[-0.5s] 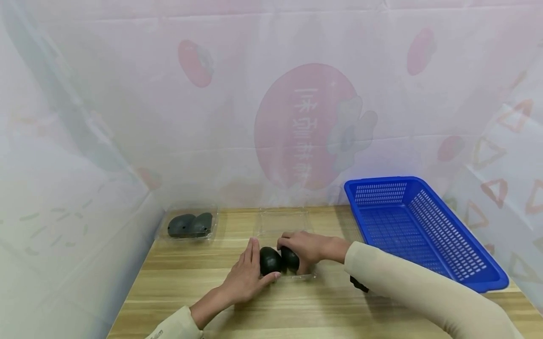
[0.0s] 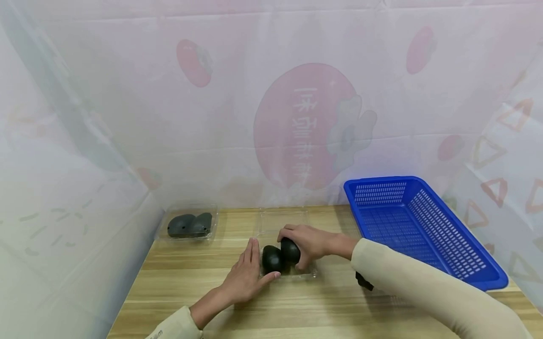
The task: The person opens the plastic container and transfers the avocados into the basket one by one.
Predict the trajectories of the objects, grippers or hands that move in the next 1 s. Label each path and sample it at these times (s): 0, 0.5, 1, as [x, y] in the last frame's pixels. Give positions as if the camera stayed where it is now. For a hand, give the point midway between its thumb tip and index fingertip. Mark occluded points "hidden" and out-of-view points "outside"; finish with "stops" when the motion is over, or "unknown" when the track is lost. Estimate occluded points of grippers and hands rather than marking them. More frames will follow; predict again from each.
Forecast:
dark avocado: [290, 250] [293, 242] [299, 227]
right hand: [279, 254] [280, 246] [284, 232]

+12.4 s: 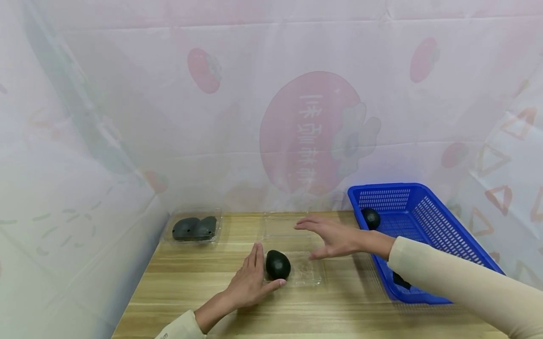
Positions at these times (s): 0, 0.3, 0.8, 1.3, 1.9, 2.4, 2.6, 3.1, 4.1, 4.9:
dark avocado: [278, 265] [278, 265] [278, 265] [278, 265] [278, 265] [277, 266] [278, 266] [286, 265] stops
right hand: [292, 241] [288, 245] [279, 251] [272, 257] [268, 261] [266, 264] [266, 264] [275, 265] [276, 270] [278, 271]

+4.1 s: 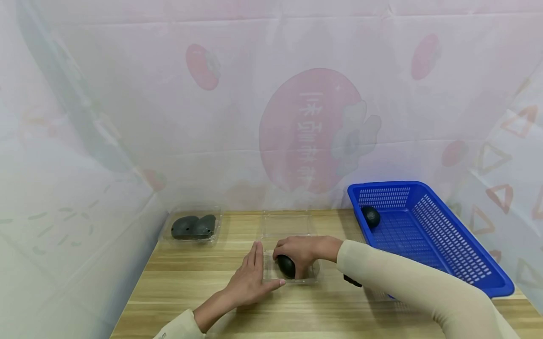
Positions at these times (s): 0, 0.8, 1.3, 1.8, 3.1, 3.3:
dark avocado: [287, 266] [289, 265] [292, 257] [297, 251] [317, 225] [322, 221]
left hand: [265, 259] [264, 259] [264, 257] [267, 249] [285, 245] [287, 247]
right hand: [275, 269] [277, 269] [279, 260] [284, 254] [301, 230] [306, 225]

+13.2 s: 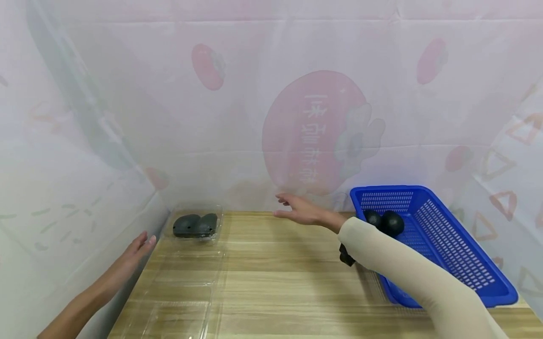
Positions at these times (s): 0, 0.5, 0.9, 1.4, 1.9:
left hand: [143, 233] [144, 228] [146, 220] [156, 216] [156, 218]
right hand: [268, 203] [255, 205] [248, 205] [232, 213] [217, 219]

